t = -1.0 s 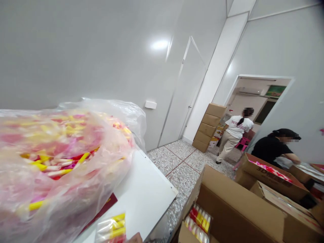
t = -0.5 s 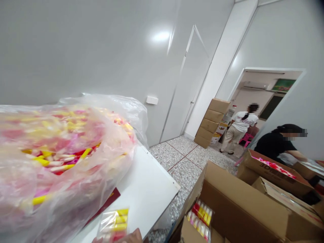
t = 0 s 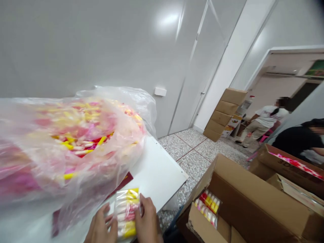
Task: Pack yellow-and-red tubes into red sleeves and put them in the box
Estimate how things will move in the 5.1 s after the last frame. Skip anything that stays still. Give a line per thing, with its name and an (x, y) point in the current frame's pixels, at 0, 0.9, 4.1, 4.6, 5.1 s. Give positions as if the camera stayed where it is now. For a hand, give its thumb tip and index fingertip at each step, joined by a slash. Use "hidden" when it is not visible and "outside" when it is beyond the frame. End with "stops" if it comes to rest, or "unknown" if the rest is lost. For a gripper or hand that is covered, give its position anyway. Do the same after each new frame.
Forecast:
clear packet of yellow-and-red tubes: (127, 213) (134, 227) (210, 209) hidden hidden
left hand: (114, 215)/(110, 204) (121, 219)/(124, 222) (125, 231)/(128, 231) outside outside
right hand: (140, 207)/(138, 196) (132, 220)/(134, 214) (222, 175)/(220, 176) outside (84, 154)/(85, 149)

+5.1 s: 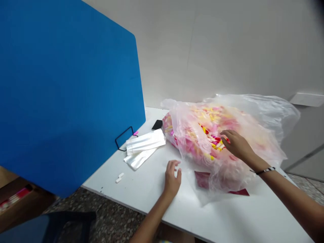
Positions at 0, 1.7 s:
left hand: (178, 168)/(181, 163) (118, 95)/(116, 87)
right hand: (222, 138)/(220, 135) (221, 150)/(220, 152)

